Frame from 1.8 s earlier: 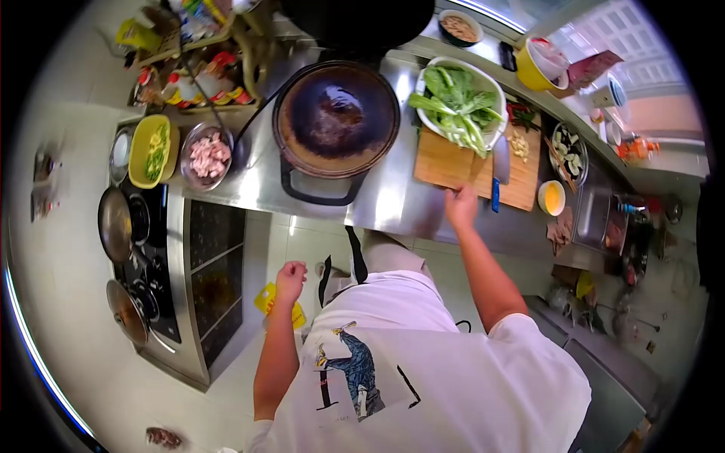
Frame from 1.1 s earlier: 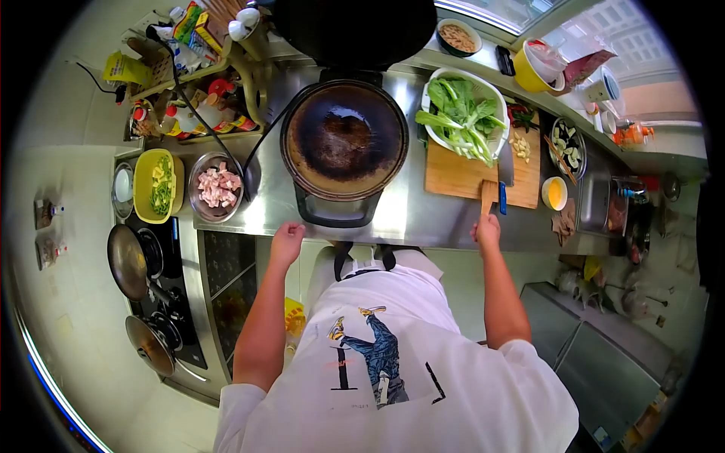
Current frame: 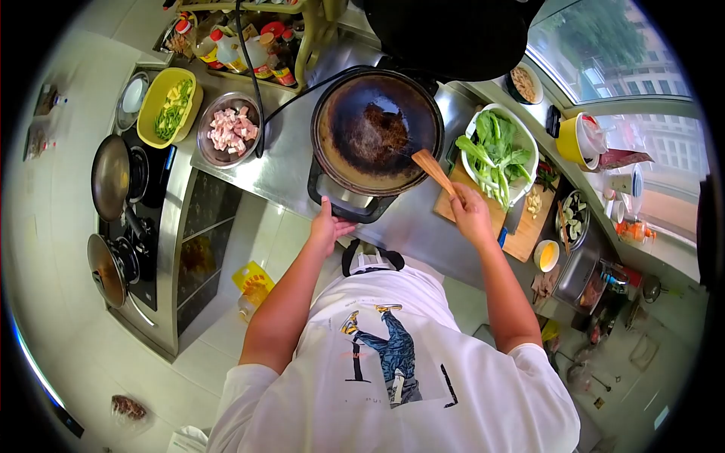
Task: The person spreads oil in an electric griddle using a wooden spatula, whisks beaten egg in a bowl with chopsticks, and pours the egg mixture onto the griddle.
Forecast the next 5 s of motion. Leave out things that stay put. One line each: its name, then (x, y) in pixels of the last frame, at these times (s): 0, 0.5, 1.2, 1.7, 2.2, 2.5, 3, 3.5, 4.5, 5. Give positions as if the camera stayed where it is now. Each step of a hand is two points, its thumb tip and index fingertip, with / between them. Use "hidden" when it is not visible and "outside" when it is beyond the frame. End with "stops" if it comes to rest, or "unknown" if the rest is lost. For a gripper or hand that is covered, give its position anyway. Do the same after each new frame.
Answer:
wooden spatula: (436, 173) (456, 171) (460, 173) (453, 174) (446, 167) (445, 156) (442, 148) (522, 43) (436, 127) (440, 126)
left hand: (324, 195)/(346, 207) (324, 197)/(348, 210) (320, 197)/(350, 212) (317, 197)/(350, 211) (316, 197)/(349, 210) (318, 199)/(347, 209) (316, 199)/(347, 209) (311, 196)/(340, 207) stops
right hand: (454, 197)/(456, 185) (460, 197)/(472, 206) (460, 196)/(466, 209) (457, 198)/(463, 209) (458, 190)/(462, 196) (462, 178)/(466, 172) (460, 169)/(465, 160) (518, 70)/(521, 85) (462, 137)/(461, 130) (463, 138)/(462, 127)

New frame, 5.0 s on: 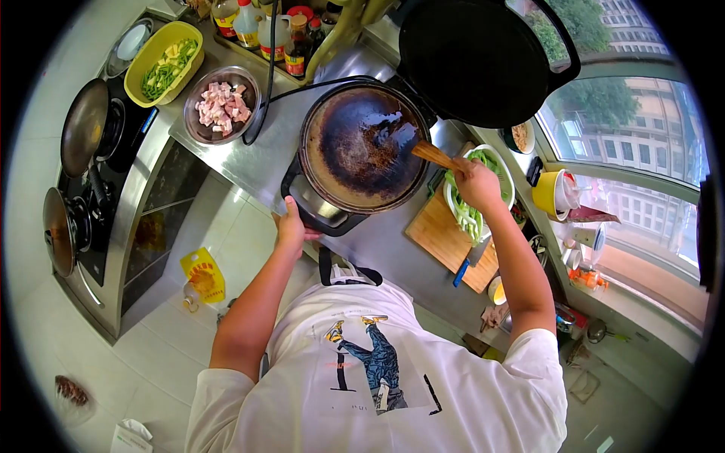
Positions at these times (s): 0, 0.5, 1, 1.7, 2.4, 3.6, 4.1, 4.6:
wooden spatula: (437, 156) (599, 76) (580, 44) (591, 58) (587, 39) (585, 31) (584, 29) (584, 24)
black electric griddle with hinged lid: (365, 147) (364, 147) (362, 147) (355, 161) (342, 175) stops
left hand: (288, 195)/(312, 214) (286, 193)/(308, 212) (287, 194)/(310, 212) (276, 205)/(296, 220) (263, 205)/(286, 228) stops
right hand: (456, 172)/(457, 162) (587, 87)/(592, 81) (573, 58)/(570, 62) (577, 77)/(568, 78) (572, 67)/(563, 70) (572, 60)/(562, 66) (571, 58)/(562, 67) (570, 53)/(560, 59)

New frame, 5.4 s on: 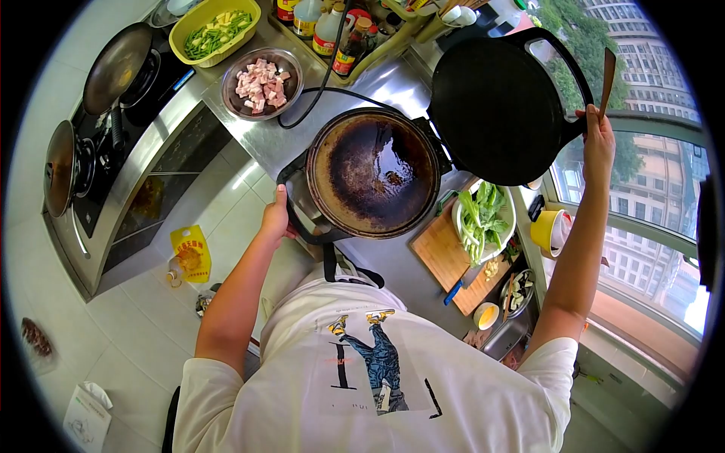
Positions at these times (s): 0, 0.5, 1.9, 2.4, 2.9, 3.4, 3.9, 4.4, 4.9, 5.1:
wooden spatula: (607, 83) (607, 82) (605, 86) (605, 93) (609, 123) (593, 105) (598, 107) (608, 133) (614, 165) (614, 172)
left hand: (281, 183)/(295, 216) (281, 183)/(296, 215) (282, 184)/(296, 216) (301, 199)/(296, 212) (299, 202)/(296, 210) (300, 214)/(292, 203) stops
right hand: (591, 106)/(581, 110) (589, 107)/(582, 109) (590, 113)/(581, 115) (589, 112)/(580, 118) (593, 141)/(579, 145) (591, 129)/(581, 132) (591, 131)/(580, 135) (597, 155)/(585, 161) (598, 184)/(585, 187) (596, 191)/(584, 190)

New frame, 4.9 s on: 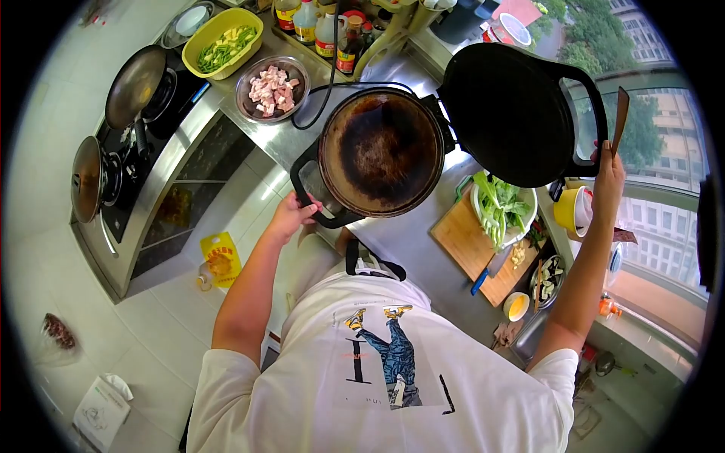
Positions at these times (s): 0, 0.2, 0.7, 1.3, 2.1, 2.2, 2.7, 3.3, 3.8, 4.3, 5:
wooden spatula: (620, 120) (622, 128) (623, 139) (624, 149) stops
right hand: (607, 142)/(596, 149) (607, 150)/(595, 153) (606, 160)/(595, 160) (605, 167)/(595, 167) stops

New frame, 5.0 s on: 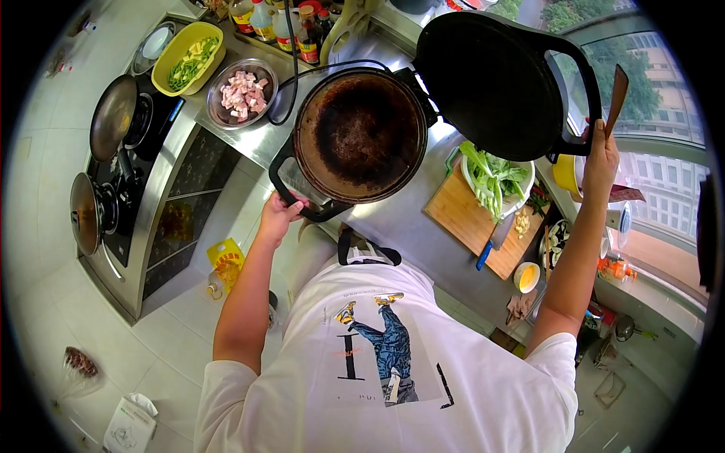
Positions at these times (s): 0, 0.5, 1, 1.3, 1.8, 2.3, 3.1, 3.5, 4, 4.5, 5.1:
wooden spatula: (617, 99) (617, 99) (618, 98) (617, 98) (618, 99) (617, 100) (618, 100) (618, 100) (616, 96) (609, 75) (563, 8)
black electric griddle with hinged lid: (360, 135) (360, 134) (360, 134) (361, 135) (360, 135) (361, 135) (361, 135) (361, 135) (359, 135) (349, 134) (341, 144)
left hand: (300, 203)/(294, 194) (300, 203)/(295, 194) (300, 202)/(294, 194) (300, 203)/(295, 194) (301, 203)/(294, 194) (300, 202)/(294, 194) (300, 203)/(294, 194) (300, 203)/(294, 194) (300, 202)/(294, 194) (299, 196)/(294, 191) (293, 192)/(306, 207)
right hand: (598, 122)/(587, 121) (599, 122)/(587, 123) (599, 122)/(586, 120) (599, 122)/(587, 120) (599, 123)/(587, 123) (599, 123)/(587, 119) (598, 123)/(587, 121) (598, 123)/(587, 120) (597, 119)/(586, 120) (592, 101)/(585, 106) (559, 41)/(560, 55)

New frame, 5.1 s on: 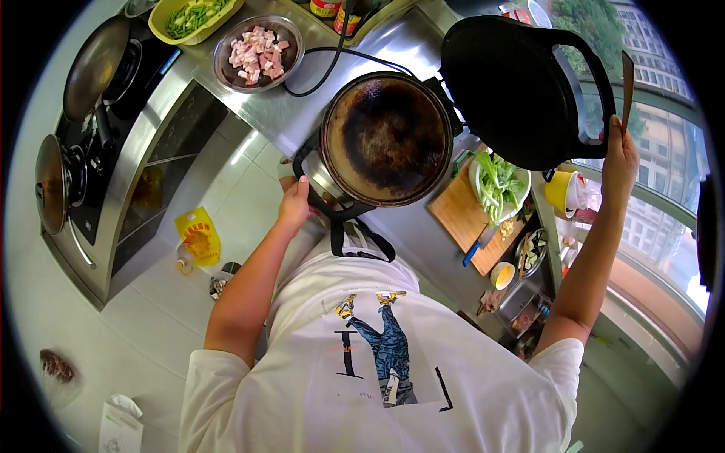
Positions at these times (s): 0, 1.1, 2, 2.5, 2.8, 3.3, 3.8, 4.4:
wooden spatula: (628, 93) (644, 58) (639, 42) (635, 41) (631, 34) (626, 30) (623, 25) (615, 18)
black electric griddle with hinged lid: (386, 139) (374, 145) (373, 145) (373, 146) (372, 145) (373, 145) (379, 146) (372, 143)
right hand: (614, 118)/(605, 121) (634, 98)/(628, 112) (633, 82)/(627, 108) (631, 80)/(625, 105) (626, 73)/(623, 100) (623, 72)/(619, 96) (620, 67)/(617, 87) (614, 62)/(613, 85)

